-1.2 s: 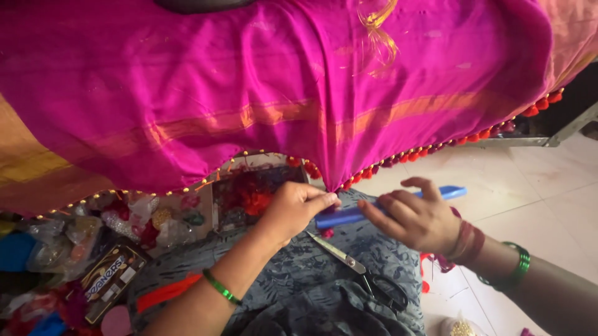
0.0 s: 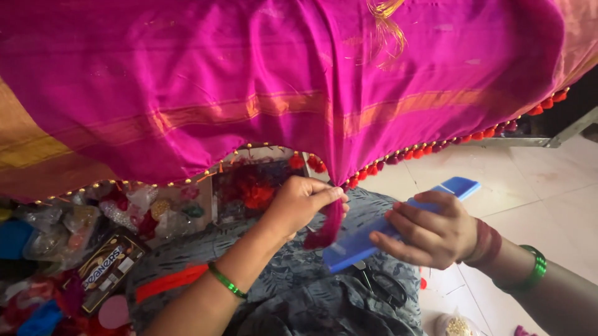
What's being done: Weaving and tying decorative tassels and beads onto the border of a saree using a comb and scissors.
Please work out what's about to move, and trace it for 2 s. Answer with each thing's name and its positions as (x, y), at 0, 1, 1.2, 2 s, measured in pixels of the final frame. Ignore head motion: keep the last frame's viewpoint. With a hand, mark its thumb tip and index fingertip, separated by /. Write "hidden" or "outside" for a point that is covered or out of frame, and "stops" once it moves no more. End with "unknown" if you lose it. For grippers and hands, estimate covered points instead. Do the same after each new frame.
blue plastic comb: (400, 225) (400, 218) (393, 202) (338, 232)
magenta thread tassel: (329, 225) (328, 218) (330, 207) (330, 202)
left hand: (339, 191)/(345, 200) (339, 193)/(344, 201) (340, 193)/(344, 200) (331, 211)/(335, 207)
right hand: (380, 225)/(367, 224) (379, 223)/(368, 220) (380, 209)/(363, 202) (337, 199)/(331, 193)

